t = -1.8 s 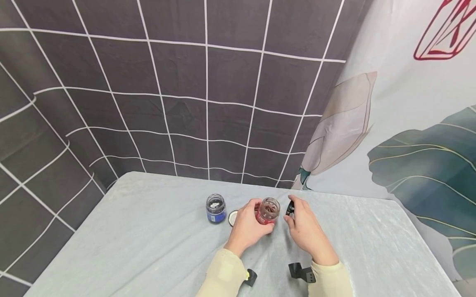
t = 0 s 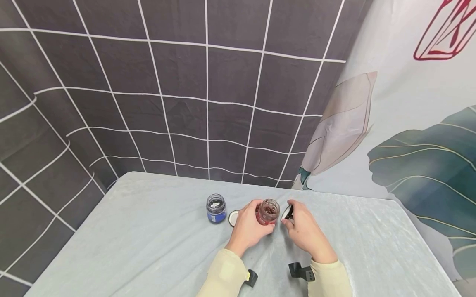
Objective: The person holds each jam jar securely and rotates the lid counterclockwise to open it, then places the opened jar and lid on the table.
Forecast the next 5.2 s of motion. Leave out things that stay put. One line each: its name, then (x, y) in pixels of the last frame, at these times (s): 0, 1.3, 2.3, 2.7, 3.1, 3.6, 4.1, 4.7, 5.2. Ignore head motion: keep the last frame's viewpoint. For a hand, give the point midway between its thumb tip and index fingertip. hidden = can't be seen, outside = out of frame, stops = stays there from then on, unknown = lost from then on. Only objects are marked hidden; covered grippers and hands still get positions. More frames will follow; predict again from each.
black jar lid with white underside: (288, 213) (286, 216) (284, 219) (284, 219) (283, 220) (282, 221) (283, 221) (283, 222) hidden
right hand: (291, 211) (290, 216) (288, 219) (288, 220) (288, 221) stops

